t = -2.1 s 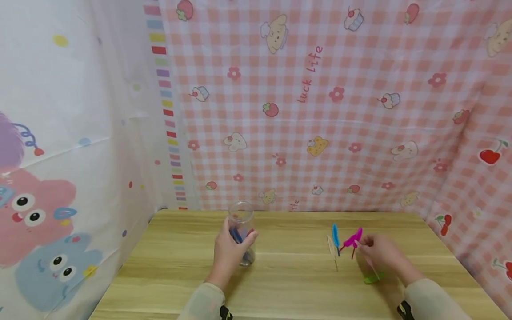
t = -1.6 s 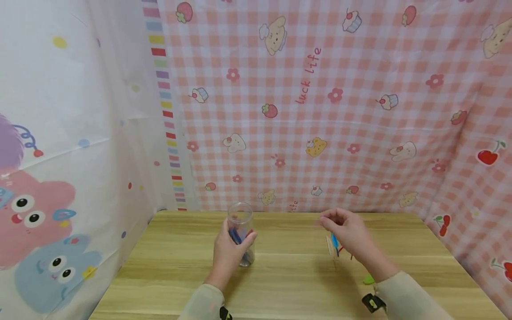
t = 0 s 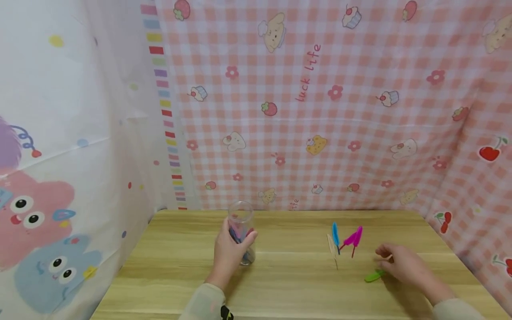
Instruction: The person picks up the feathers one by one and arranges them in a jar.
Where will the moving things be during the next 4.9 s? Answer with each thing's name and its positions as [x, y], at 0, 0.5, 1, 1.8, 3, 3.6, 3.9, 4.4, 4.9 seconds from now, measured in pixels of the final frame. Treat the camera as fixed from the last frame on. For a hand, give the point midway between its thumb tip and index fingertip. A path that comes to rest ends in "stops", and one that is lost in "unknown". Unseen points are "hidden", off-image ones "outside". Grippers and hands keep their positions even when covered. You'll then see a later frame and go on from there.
green feather: [374, 276] [367, 275] [364, 270] hidden [364, 282] [332, 239] [263, 197] [241, 190] hidden
right hand: [367, 255] [362, 268] [358, 269] [350, 268] [361, 279] [325, 229] [268, 189] [246, 183] [277, 198]

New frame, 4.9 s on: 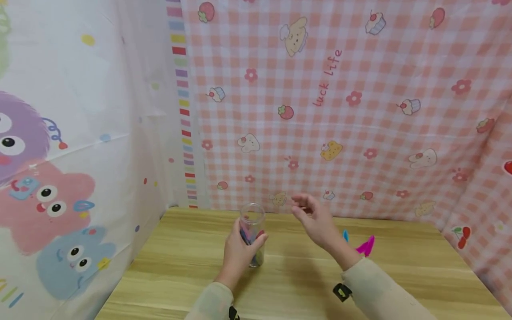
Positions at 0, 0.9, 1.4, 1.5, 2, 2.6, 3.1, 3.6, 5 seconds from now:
magenta feather: [370, 246] [370, 246] [376, 253] [377, 250] [325, 215] [277, 202] hidden hidden hidden
magenta feather: [361, 249] [361, 249] [361, 249] [361, 249] [361, 249] [361, 249] [361, 249] [361, 249] [342, 221]
right hand: [289, 202] [364, 240] [374, 249] [371, 246] [325, 209] [280, 199] [301, 206] [373, 245] [344, 219]

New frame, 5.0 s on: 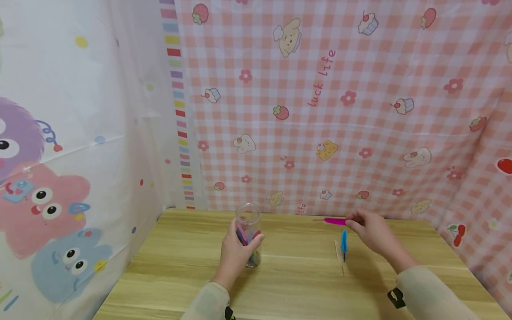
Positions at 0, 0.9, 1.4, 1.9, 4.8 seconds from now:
magenta feather: [334, 220] [255, 208] hidden hidden hidden
right hand: [340, 219] [265, 200] [295, 205] [345, 235] [337, 235]

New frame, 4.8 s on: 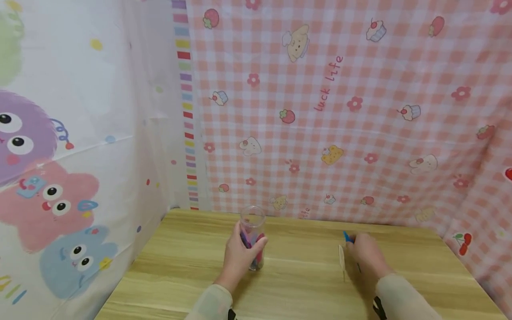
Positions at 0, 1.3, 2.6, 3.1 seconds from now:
beige feather: [342, 259] [342, 259] hidden [296, 215]
right hand: [341, 239] [299, 211] [317, 234] [298, 210]

